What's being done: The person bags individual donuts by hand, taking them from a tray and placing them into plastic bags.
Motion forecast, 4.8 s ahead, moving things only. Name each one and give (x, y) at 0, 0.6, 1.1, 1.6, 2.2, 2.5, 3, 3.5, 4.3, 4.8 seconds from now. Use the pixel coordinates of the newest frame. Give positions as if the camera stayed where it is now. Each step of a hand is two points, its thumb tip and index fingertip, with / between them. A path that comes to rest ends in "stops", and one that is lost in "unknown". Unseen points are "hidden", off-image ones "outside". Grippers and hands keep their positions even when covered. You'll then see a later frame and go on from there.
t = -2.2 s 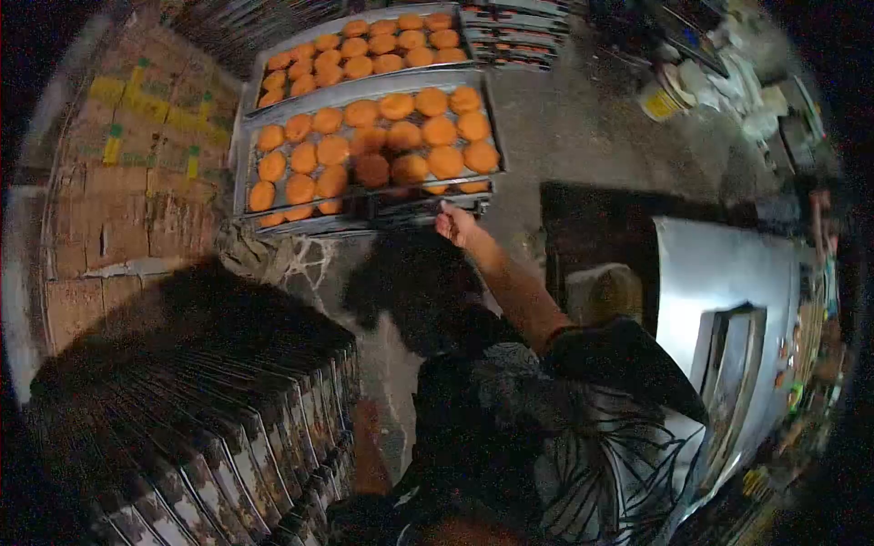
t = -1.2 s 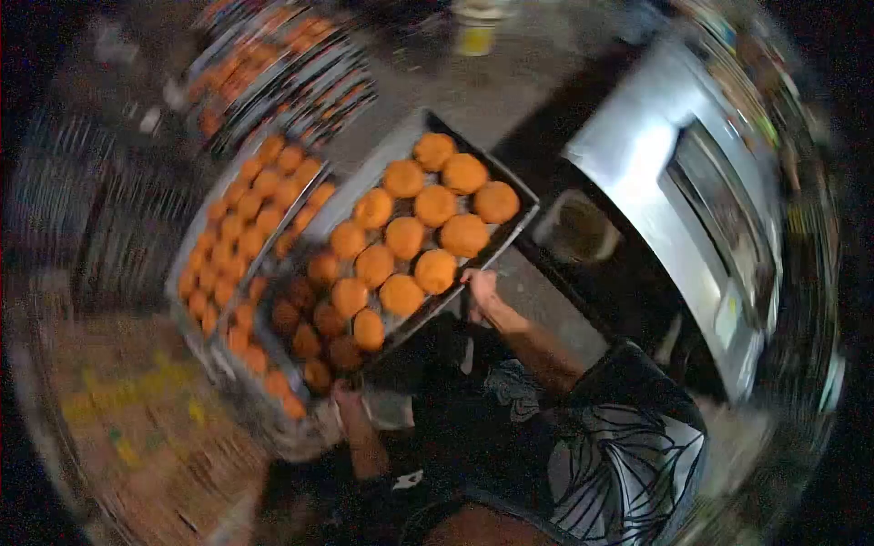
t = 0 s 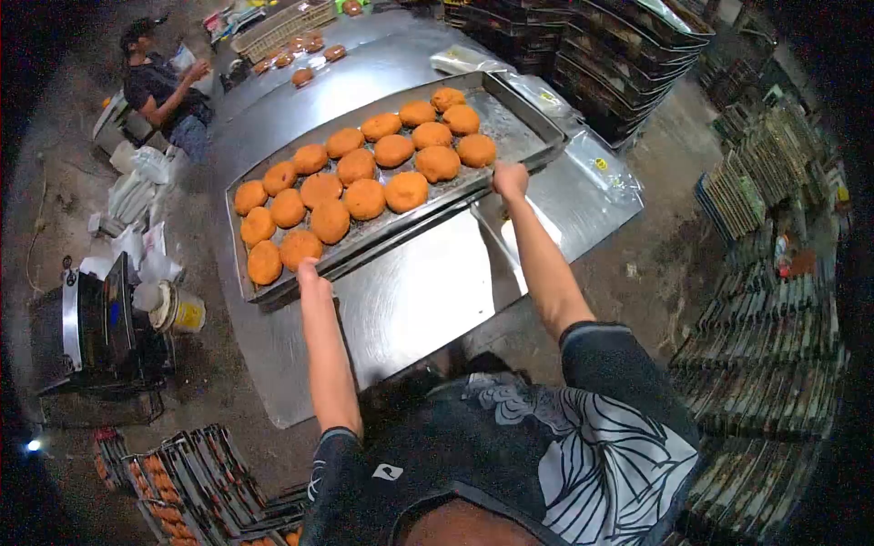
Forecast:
orange donut: (406, 191) (406, 191) (406, 191) (406, 191) (429, 120) (448, 88) (500, 88) (483, 5) hidden hidden
orange donut: (329, 220) (329, 220) (329, 220) (329, 220) (329, 220) (329, 220) (329, 220) (329, 220) (329, 220) (358, 130)
clear plastic bag with yellow sticker: hidden hidden (526, 200) (487, 168) (344, 217) (392, 163) (454, 137) (441, 30) hidden hidden
clear plastic bag with yellow sticker: hidden hidden hidden hidden hidden hidden hidden hidden (475, 166) (310, 251)
left hand: (311, 251)/(311, 251) (433, 219)/(421, 227) (530, 203)/(533, 205) (525, 189)/(522, 187) (341, 217)/(340, 209) (400, 173)/(396, 160) (475, 151)/(471, 146) (531, 231)/(531, 225) (509, 186)/(500, 175) (307, 246)/(299, 247)
right hand: (496, 157)/(498, 174) (520, 189)/(535, 180) (555, 217)/(551, 220) (520, 167)/(504, 163) (433, 163)/(440, 146) (442, 155)/(457, 130) (481, 137)/(490, 121) (457, 84)/(451, 67) (498, 144)/(480, 151) (378, 197)/(348, 191)

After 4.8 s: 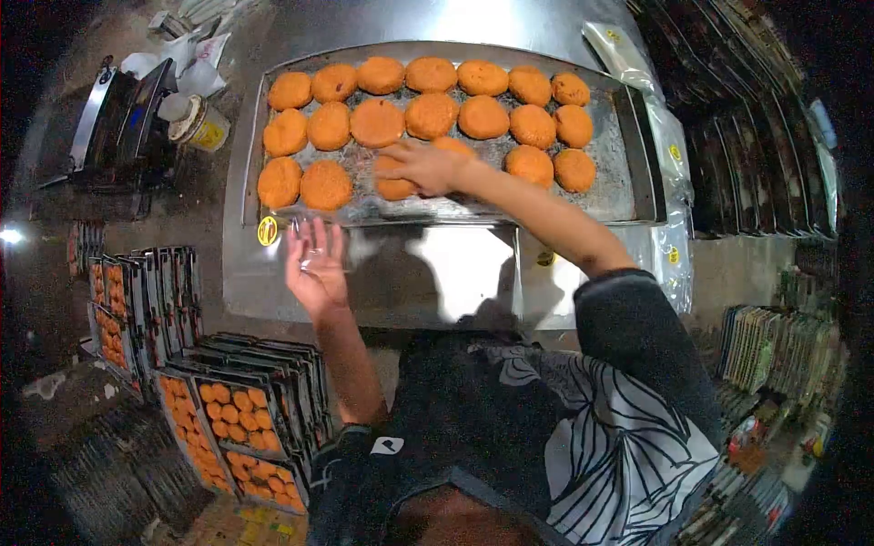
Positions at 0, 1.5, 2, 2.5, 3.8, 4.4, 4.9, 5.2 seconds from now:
orange donut: (396, 175) (567, 244) (501, 216) (643, 24) hidden hidden hidden hidden
orange donut: (452, 153) (452, 153) (452, 153) (452, 153) (541, 194) (534, 205) hidden hidden
clear plastic bag with yellow sticker: (300, 240) (446, 202) (510, 215) (664, 38) hidden hidden hidden hidden
clear plastic bag with yellow sticker: hidden hidden hidden (544, 279) (391, 205) (519, 187) hidden hidden
clear plastic bag with yellow sticker: hidden hidden hidden hidden hidden hidden (534, 285) (548, 274)
left hand: (295, 241)/(293, 223) (430, 201)/(459, 187) (502, 223)/(521, 208) (542, 311)/(541, 305) (381, 212)/(389, 195) (521, 224)/(541, 220) (541, 302)/(543, 295) (573, 293)/(568, 291)
right hand: (414, 189)/(383, 166) (574, 288)/(616, 262) (533, 264)/(552, 230) (587, 169)/(595, 137) (535, 202)/(542, 175) (570, 224)/(573, 202) (561, 263)/(562, 250) (573, 305)/(569, 299)

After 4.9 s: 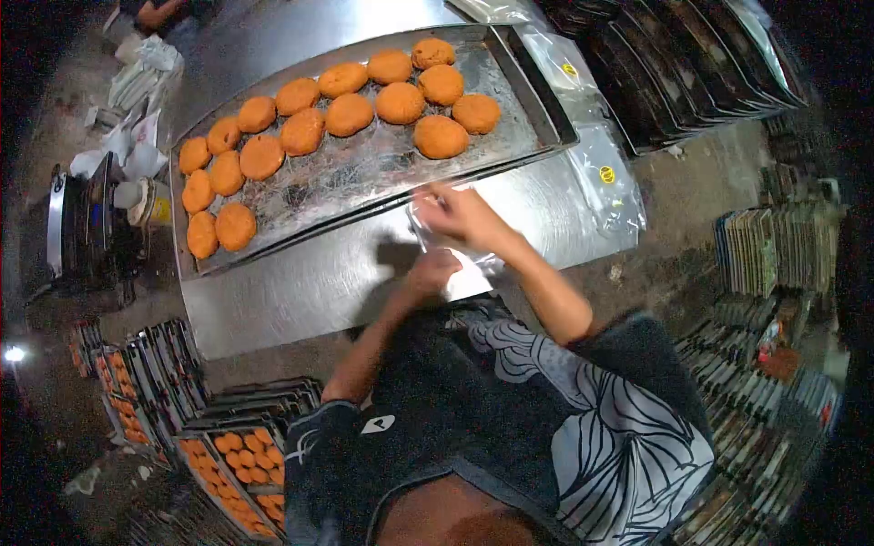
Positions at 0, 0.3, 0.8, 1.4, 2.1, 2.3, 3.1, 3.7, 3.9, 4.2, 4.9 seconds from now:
orange donut: (441, 136) (441, 136) (441, 136) (375, 153) (403, 153) (398, 189) (390, 181) (430, 59) outside outside outside
clear plastic bag with yellow sticker: (451, 253) (443, 242) (378, 180) (322, 171) (317, 169) (347, 162) (367, 177) (425, 101) outside outside outside
clear plastic bag with yellow sticker: hidden hidden hidden hidden hidden hidden hidden hidden hidden (452, 232) (325, 187)
left hand: (456, 267)/(457, 259) (473, 245)/(472, 245) (399, 196)/(394, 176) (322, 170)/(322, 152) (369, 150)/(348, 138) (368, 152)/(346, 143) (383, 184)/(397, 166) (477, 276)/(475, 264) (468, 278)/(464, 269) (454, 243)/(459, 246) (316, 206)/(324, 191)
right hand: (424, 217)/(423, 204) (479, 258)/(475, 253) (442, 169)/(406, 175) (394, 176)/(383, 121) (401, 174)/(435, 117) (405, 192)/(432, 131) (401, 204)/(428, 142) (423, 47)/(429, 58) (385, 27)/(394, 21) (453, 263)/(453, 261) (360, 184)/(342, 187)

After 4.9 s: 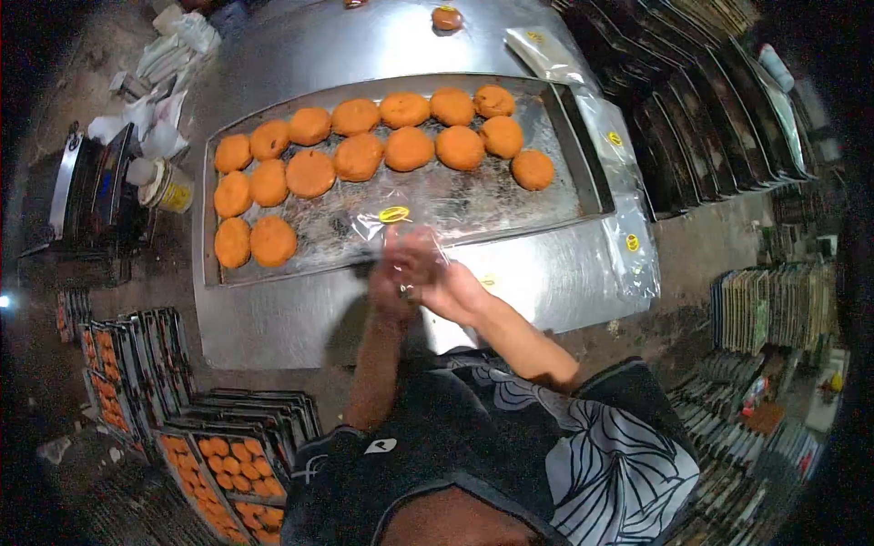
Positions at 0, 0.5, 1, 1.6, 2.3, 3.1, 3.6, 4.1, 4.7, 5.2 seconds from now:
orange donut: (408, 149) (412, 203) (451, 216) hidden hidden hidden hidden hidden hidden hidden
orange donut: (533, 169) (533, 169) (533, 169) (533, 169) (533, 169) (484, 213) (491, 235) (408, 248) hidden hidden
clear plastic bag with yellow sticker: (396, 232) (286, 225) (434, 202) hidden hidden hidden hidden hidden hidden hidden
clear plastic bag with yellow sticker: hidden hidden hidden (492, 305) (507, 231) (421, 200) (470, 221) (410, 249) hidden hidden
clear plastic bag with yellow sticker: hidden hidden hidden hidden hidden hidden hidden hidden (501, 300) (516, 218)
left hand: (382, 250)/(392, 235) (271, 236)/(276, 219) (443, 248)/(451, 224) (489, 315)/(486, 315) (528, 281)/(524, 262) (422, 218)/(425, 187) (468, 252)/(477, 218) (448, 267)/(458, 253) (501, 309)/(501, 307) (500, 278)/(488, 259)
right hand: (436, 239)/(412, 236) (410, 209)/(429, 178) (457, 225)/(496, 190) (496, 317)/(495, 310) (541, 235)/(519, 226) (489, 215)/(513, 175) (494, 231)/(531, 204) (452, 240)/(457, 227) (500, 327)/(500, 326) (554, 236)/(518, 222)

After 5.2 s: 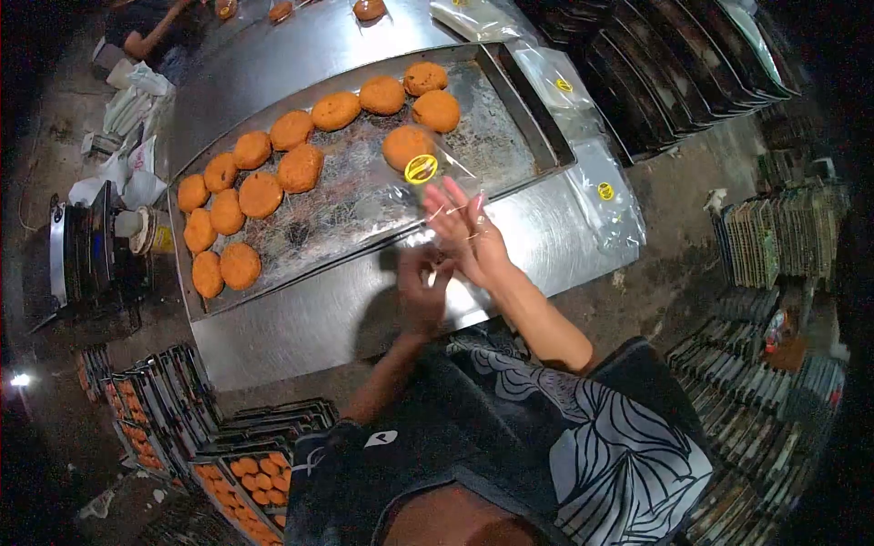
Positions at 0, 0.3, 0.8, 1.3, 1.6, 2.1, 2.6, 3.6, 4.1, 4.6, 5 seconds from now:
orange donut: (408, 149) (405, 147) (358, 205) (374, 252) outside hidden hidden hidden hidden hidden hidden
orange donut: (436, 111) (436, 111) (436, 111) (436, 111) (436, 111) (436, 111) (436, 111) (380, 210) (293, 21) stops
clear plastic bag with yellow sticker: (434, 194) (321, 232) (323, 200) (380, 249) outside hidden hidden hidden hidden hidden hidden
clear plastic bag with yellow sticker: hidden hidden hidden hidden hidden (466, 291) (323, 231) (371, 200) (293, 21) stops
clear plastic bag with yellow sticker: hidden hidden hidden hidden hidden hidden hidden hidden (433, 289) (436, 247) (295, 229)
left hand: (435, 259)/(419, 242) (314, 229)/(316, 221) (306, 224)/(312, 202) (417, 268)/(426, 254) (453, 311)/(448, 299) (471, 290)/(468, 285) (301, 220)/(303, 212) (391, 238)/(410, 234) (443, 285)/(448, 286) (464, 266)/(461, 260) (285, 226)/(284, 217)
right hand: (481, 203)/(441, 197) (396, 170)/(404, 167) (365, 222)/(392, 173) (390, 209)/(394, 203) (406, 259)/(405, 241) (468, 284)/(462, 280) (398, 152)/(421, 127) (408, 206)/(421, 176) (447, 314)/(439, 305) (479, 230)/(455, 224) (399, 91)/(408, 74)

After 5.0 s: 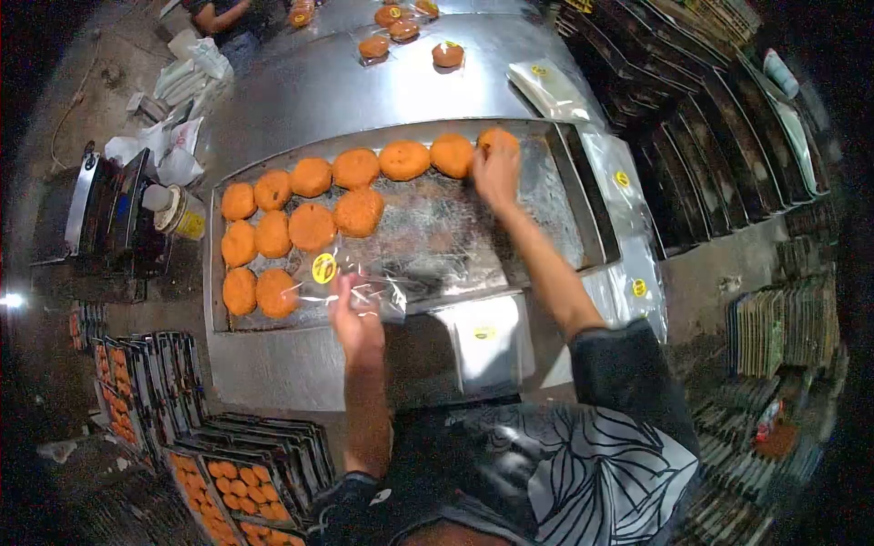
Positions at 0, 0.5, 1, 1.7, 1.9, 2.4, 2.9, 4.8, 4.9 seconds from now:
orange donut: (498, 145) (452, 273) (445, 300) hidden hidden hidden hidden hidden hidden
orange donut: (452, 156) (452, 156) (452, 156) (452, 156) (452, 156) (452, 156) (370, 299) hidden hidden
clear plastic bag with yellow sticker: (355, 284) (343, 276) (442, 291) hidden hidden hidden hidden hidden hidden
clear plastic bag with yellow sticker: hidden hidden hidden (493, 361) (497, 374) (376, 306) (319, 296) hidden hidden
left hand: (346, 281)/(344, 268) (338, 283)/(335, 263) (447, 325)/(470, 304) (491, 371)/(493, 368) (505, 382)/(498, 381) (367, 310)/(381, 304) (320, 309)/(317, 283) (226, 378)/(228, 369) (214, 385)/(212, 376)
right hand: (478, 163)/(490, 147) (458, 299)/(463, 258) (459, 340)/(500, 289) (494, 398)/(493, 395) (514, 385)/(514, 375) (417, 302)/(414, 284) (386, 335)/(378, 303) (234, 270)/(228, 248) (217, 224)/(215, 204)

